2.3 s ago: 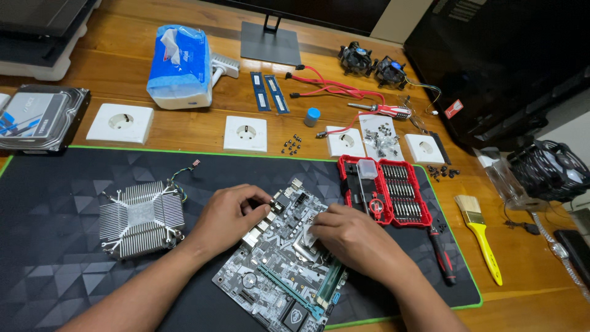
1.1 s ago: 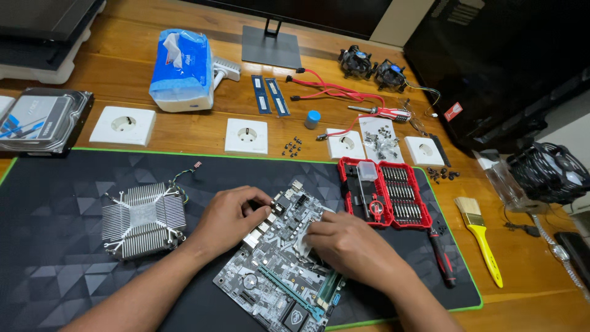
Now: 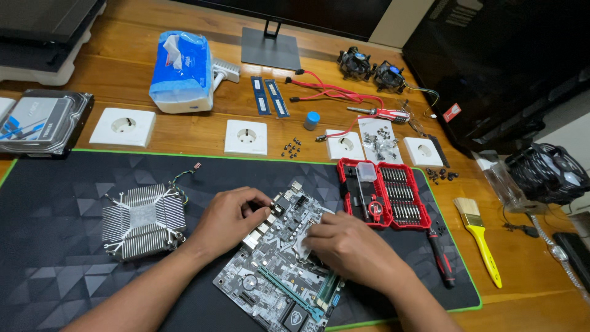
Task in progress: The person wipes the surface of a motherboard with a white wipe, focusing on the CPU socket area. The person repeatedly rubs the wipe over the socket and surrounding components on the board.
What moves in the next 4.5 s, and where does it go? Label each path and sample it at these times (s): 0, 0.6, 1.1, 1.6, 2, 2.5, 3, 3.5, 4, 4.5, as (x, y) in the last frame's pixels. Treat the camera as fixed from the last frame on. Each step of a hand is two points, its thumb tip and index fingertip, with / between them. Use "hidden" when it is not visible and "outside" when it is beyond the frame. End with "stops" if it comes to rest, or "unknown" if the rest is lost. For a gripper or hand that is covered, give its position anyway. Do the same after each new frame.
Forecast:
white wipe: (302, 244) (334, 229) (347, 226) (364, 208) (369, 199) (345, 200) (352, 200) (330, 201) (293, 227) (291, 218)
left hand: (268, 210)/(270, 209) (265, 213)/(276, 193) (267, 210)/(278, 197) (272, 216)/(276, 202) (266, 211)/(268, 195) (263, 208)/(265, 192) (256, 202)/(260, 194) (258, 204)/(253, 192) (257, 202)/(255, 183) (253, 202)/(257, 189)
right hand: (309, 247)/(306, 247) (325, 221)/(321, 224) (341, 222)/(338, 226) (359, 200)/(356, 203) (367, 193)/(360, 193) (348, 203)/(353, 206) (355, 202)/(359, 204) (335, 204)/(332, 200) (301, 229)/(303, 233) (298, 223)/(300, 229)

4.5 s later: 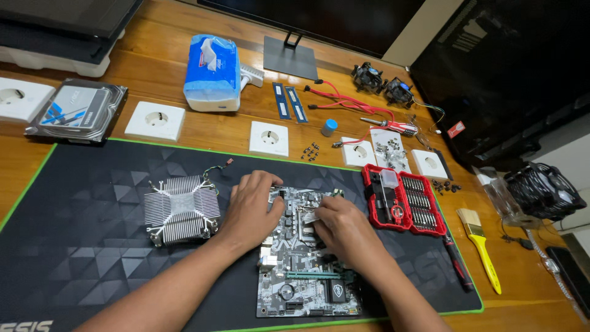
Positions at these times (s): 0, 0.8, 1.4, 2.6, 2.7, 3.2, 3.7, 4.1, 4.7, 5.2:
white wipe: (313, 217) (310, 217) (305, 217) (304, 225) (305, 229) (304, 222) (304, 222) (302, 220) (316, 220) (312, 221)
right hand: (319, 222)/(321, 227) (321, 224)/(322, 227) (313, 224)/(316, 228) (312, 227)/(318, 238) (314, 230)/(318, 240) (314, 229)/(314, 233) (315, 226)/(316, 233) (313, 226)/(312, 232) (325, 223)/(328, 231) (321, 223)/(325, 230)

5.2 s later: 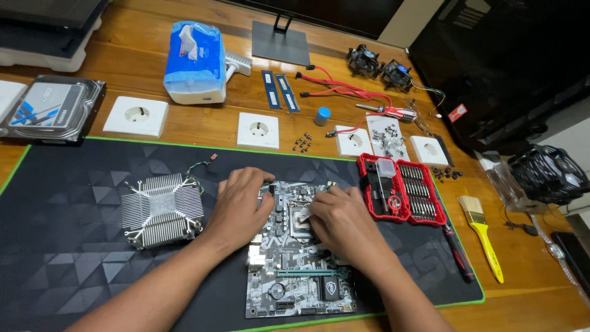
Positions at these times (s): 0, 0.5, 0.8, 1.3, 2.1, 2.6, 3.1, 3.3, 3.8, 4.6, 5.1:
white wipe: (304, 216) (297, 214) (304, 215) (298, 216) (327, 202) (307, 211) (308, 212) (299, 210) (299, 215) (314, 197) (303, 214)
right hand: (314, 218)/(317, 225) (306, 218)/(309, 226) (314, 218)/(315, 223) (307, 217)/(308, 222) (326, 199)/(323, 196) (317, 217)/(311, 218) (316, 214)/(314, 220) (305, 217)/(307, 222) (305, 217)/(302, 226) (322, 200)/(316, 200) (312, 225)/(311, 231)

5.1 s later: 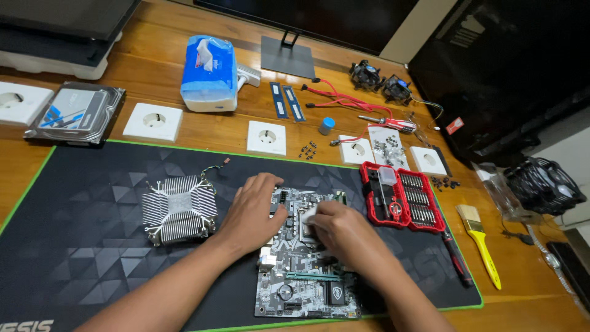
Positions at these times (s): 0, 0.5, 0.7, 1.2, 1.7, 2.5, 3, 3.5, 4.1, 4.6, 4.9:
white wipe: (309, 217) (306, 219) (305, 216) (309, 219) (320, 225) (313, 220) (321, 222) (313, 223) (321, 217) (324, 233) (342, 198)
right hand: (317, 227)/(316, 233) (314, 226)/(308, 228) (313, 223)/(308, 225) (311, 220)/(313, 224) (325, 227)/(329, 234) (315, 227)/(312, 228) (327, 231)/(321, 234) (323, 232)/(310, 231) (328, 229)/(319, 229) (331, 240)/(323, 242) (348, 204)/(340, 199)

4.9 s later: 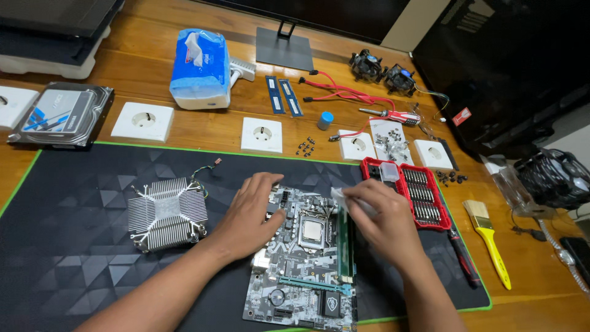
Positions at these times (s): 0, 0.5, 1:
white wipe: (340, 196) (328, 201) (309, 224)
right hand: (346, 203)/(339, 198) (340, 212)/(332, 203) (319, 235)/(311, 239)

